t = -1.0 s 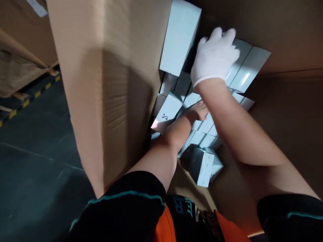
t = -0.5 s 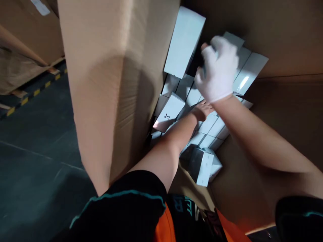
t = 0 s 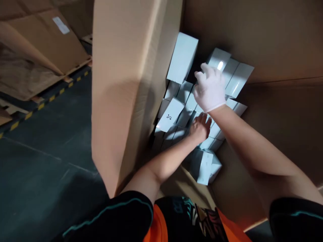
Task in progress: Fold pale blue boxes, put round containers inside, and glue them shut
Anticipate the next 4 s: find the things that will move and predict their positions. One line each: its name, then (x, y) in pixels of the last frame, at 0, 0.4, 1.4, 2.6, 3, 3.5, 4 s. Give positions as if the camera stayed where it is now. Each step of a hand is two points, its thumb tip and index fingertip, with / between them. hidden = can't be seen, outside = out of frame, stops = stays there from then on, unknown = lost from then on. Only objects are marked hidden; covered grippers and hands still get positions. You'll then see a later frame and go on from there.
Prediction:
pale blue box with handwritten mark: (171, 115) (167, 115) (175, 99) (186, 110) (189, 86) (201, 67) (198, 68)
left hand: (207, 127)/(209, 118) (166, 132)/(156, 120) (176, 110)/(167, 104) (188, 116)/(179, 101) (186, 88)/(174, 75) (200, 76)/(191, 61) (199, 82)/(190, 62)
right hand: (198, 86)/(196, 73) (248, 143)/(243, 133) (257, 178)/(253, 175) (185, 78)/(183, 66) (205, 85)/(199, 76) (201, 95)/(199, 81) (264, 165)/(268, 146)

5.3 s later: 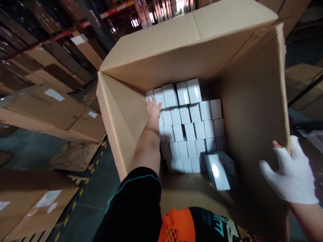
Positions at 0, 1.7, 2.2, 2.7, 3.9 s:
pale blue box: (217, 171) (217, 171) (214, 178) (206, 169) hidden
left hand: (159, 103)/(151, 97) (160, 103)/(148, 101) (200, 158)/(197, 148) (135, 163)/(114, 153) (139, 169)/(117, 164)
right hand: (261, 156)/(266, 145) (253, 170)/(250, 155) (199, 158)/(205, 155) (202, 149)/(211, 145) unknown

